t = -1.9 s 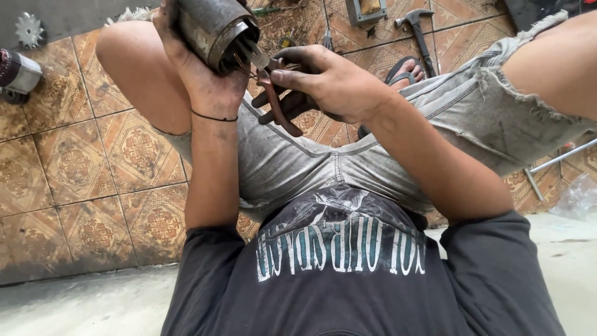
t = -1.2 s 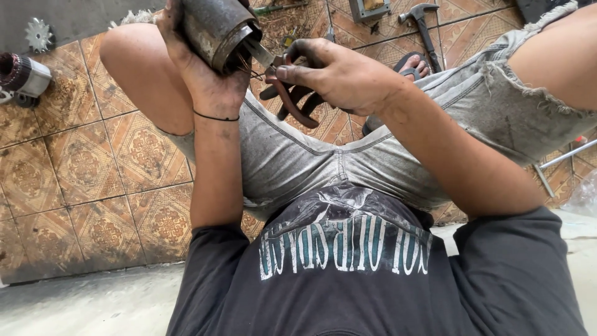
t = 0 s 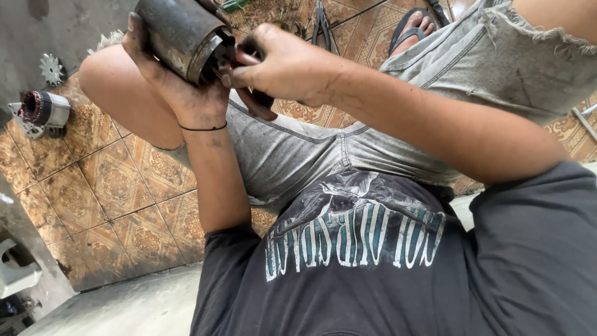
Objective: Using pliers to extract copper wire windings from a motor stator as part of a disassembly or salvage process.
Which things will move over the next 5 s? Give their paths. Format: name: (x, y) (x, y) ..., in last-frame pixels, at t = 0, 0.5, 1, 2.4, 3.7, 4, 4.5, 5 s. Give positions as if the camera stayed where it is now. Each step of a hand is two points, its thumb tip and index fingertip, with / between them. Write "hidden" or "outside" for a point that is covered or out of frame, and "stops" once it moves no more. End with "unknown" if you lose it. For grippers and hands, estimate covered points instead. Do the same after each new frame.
cylindrical metal motor stator: (185, 37) (169, 40) (200, 60) (240, 96) (249, 103) (229, 76) (255, 75) (234, 82)
red-handled long-nose pliers: (244, 79) (261, 131) (357, 42) (350, 48) outside outside (301, 6) (331, 17)
copper wire strand: (207, 78) (198, 89) hidden (278, 13) outside hidden hidden hidden
left hand: (130, 28)/(162, 2) (108, 41)/(119, 10) (184, 69)/outside (269, 112)/(230, 25) (282, 135)/outside (258, 88)/outside (265, 86)/outside (265, 101)/outside
right hand: (229, 80)/(238, 64) (253, 149)/(256, 128) (358, 78)/(345, 52) (352, 73)/(353, 64) outside outside (316, 23)/outside (343, 18)/(325, 13)

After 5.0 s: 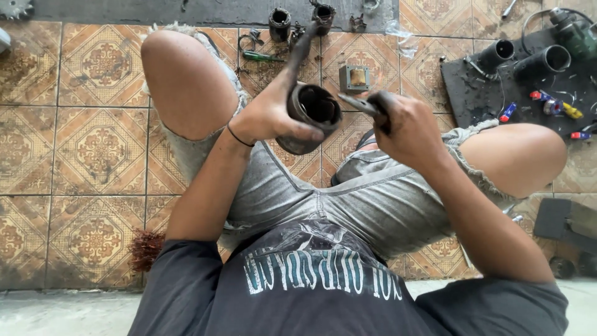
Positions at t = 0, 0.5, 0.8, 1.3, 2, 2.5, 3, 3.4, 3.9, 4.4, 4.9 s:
cylindrical metal motor stator: (311, 117) (323, 114) (316, 102) (306, 107) (311, 122) (302, 123) (283, 84) (290, 72) (281, 43) (294, 67) (297, 70)
red-handled long-nose pliers: (373, 110) (360, 130) (391, 123) (344, 143) hidden hidden (309, 147) (307, 144) (299, 160) (329, 129) (329, 122)
copper wire strand: hidden (322, 120) (332, 105) (335, 93) (334, 106) (328, 104) (310, 103) (299, 103) (289, 102) hidden hidden
left hand: (327, 140)/(313, 24) (338, 145)/(326, 33) (336, 129)/(310, 43) (318, 145)/(289, 38) (319, 160)/(301, 57) (311, 150)/(297, 61) (251, 67)/(298, 47) (257, 49)/(292, 39) (243, 28)/(257, 22) (266, 42)/(274, 43) (276, 46)/(298, 40)
right hand: (380, 114)/(371, 106) (369, 129)/(364, 126) (410, 138)/(385, 100) (344, 157)/(323, 134) (333, 161)/(317, 148) (326, 158)/(317, 140) (310, 162)/(314, 144) (301, 162)/(308, 159) (299, 188)/(292, 184) (332, 149)/(326, 149) (328, 136)/(327, 140)

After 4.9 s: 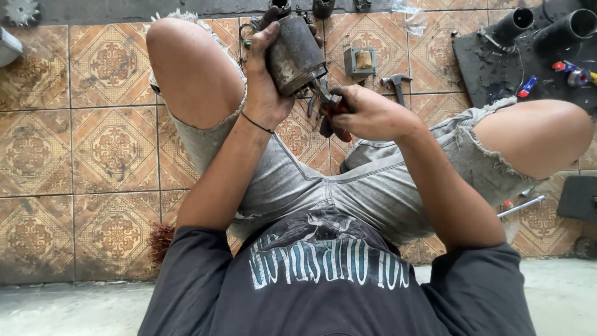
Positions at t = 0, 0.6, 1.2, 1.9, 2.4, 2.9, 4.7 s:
cylindrical metal motor stator: (295, 54) (297, 57) (282, 52) (335, 107) (334, 109) (326, 110) (331, 95)
red-handled long-nose pliers: (332, 106) (329, 95) (325, 148) (375, 90) (368, 86) hidden (345, 110)
copper wire strand: hidden hidden hidden (328, 95) (333, 90) (336, 115) hidden
left hand: (271, 30)/(295, 21) (277, 31)/(275, 15) (256, 28)/(281, 16) (355, 138)/(327, 41) (344, 137)/(328, 69) (341, 137)/(320, 45) (344, 120)/(338, 56)
right hand: (333, 122)/(332, 126) (336, 111)/(340, 120) (328, 157)/(325, 159) (396, 107)/(382, 83) (389, 104)/(387, 95) (527, 27)/(523, 30) (375, 9)/(365, 10)

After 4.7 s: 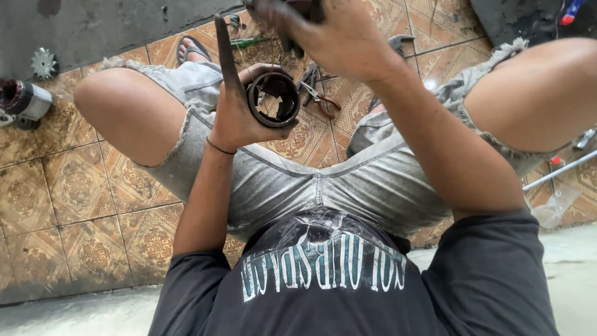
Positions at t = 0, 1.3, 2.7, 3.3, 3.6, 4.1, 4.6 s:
cylindrical metal motor stator: (273, 99) (228, 78) (206, 63) (208, 58) (214, 54) (205, 53) (186, 53)
left hand: (296, 121)/(268, 57) (199, 77)/(164, 33) (155, 52)/(204, 30) (162, 51)/(206, 25) (170, 49)/(212, 25) (159, 43)/(206, 20) (141, 44)/(196, 23)
right hand: (259, 8)/(265, 5) (259, 43)/(255, 42) (200, 66)/(230, 35) (210, 56)/(217, 26) (223, 49)/(219, 23) (219, 46)/(226, 26) (209, 93)/(189, 72)

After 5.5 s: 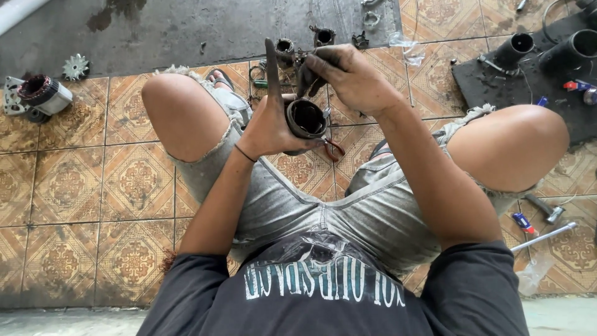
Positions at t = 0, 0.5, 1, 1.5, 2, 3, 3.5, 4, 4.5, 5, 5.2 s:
cylindrical metal motor stator: (305, 121) (298, 125) (289, 125) (291, 125) (288, 126) (222, 28) (221, 70) (265, 52) (272, 43) (276, 41) (281, 34)
copper wire strand: hidden (307, 111) (302, 112) (298, 113) hidden hidden (443, 33) (317, 90) (279, 16) hidden hidden
left hand: (326, 142)/(284, 58) (314, 150)/(303, 97) (308, 144)/(276, 87) (306, 150)/(294, 92) (299, 161)/(291, 68) (240, 71)/(235, 20) (230, 96)/(235, 64) (281, 72)/(276, 36) (292, 71)/(280, 13) (298, 74)/(286, 11) (300, 67)/(290, 6)
right hand: (305, 60)/(299, 80) (319, 95)/(316, 88) (302, 98)/(313, 118) (396, 71)/(397, 51) (303, 122)/(299, 114) outside (482, 2)/(495, 12) (461, 66)/(458, 50) (295, 26)/(280, 6) (296, 23)/(287, 16) (298, 10)/(291, 3)

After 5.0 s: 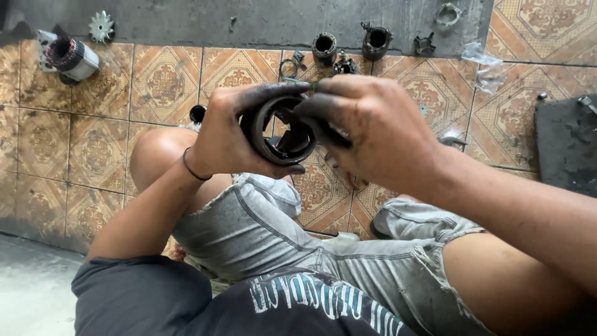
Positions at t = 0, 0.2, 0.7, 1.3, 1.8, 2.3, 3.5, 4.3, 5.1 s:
cylindrical metal motor stator: (280, 129) (286, 122) (288, 116) (277, 92) (230, 9) outside outside outside outside
left hand: (301, 173)/(300, 89) (304, 167)/(305, 83) (311, 151)/(307, 72) (313, 120)/(281, 34) outside outside outside outside outside
right hand: (306, 118)/(295, 109) (310, 104)/(303, 93) (306, 137)/(299, 132) (302, 112)/(287, 103) (291, 49)/(287, 44) (262, 29)/outside (262, 22)/(240, 0) (261, 12)/(257, 6) outside/(277, 4)

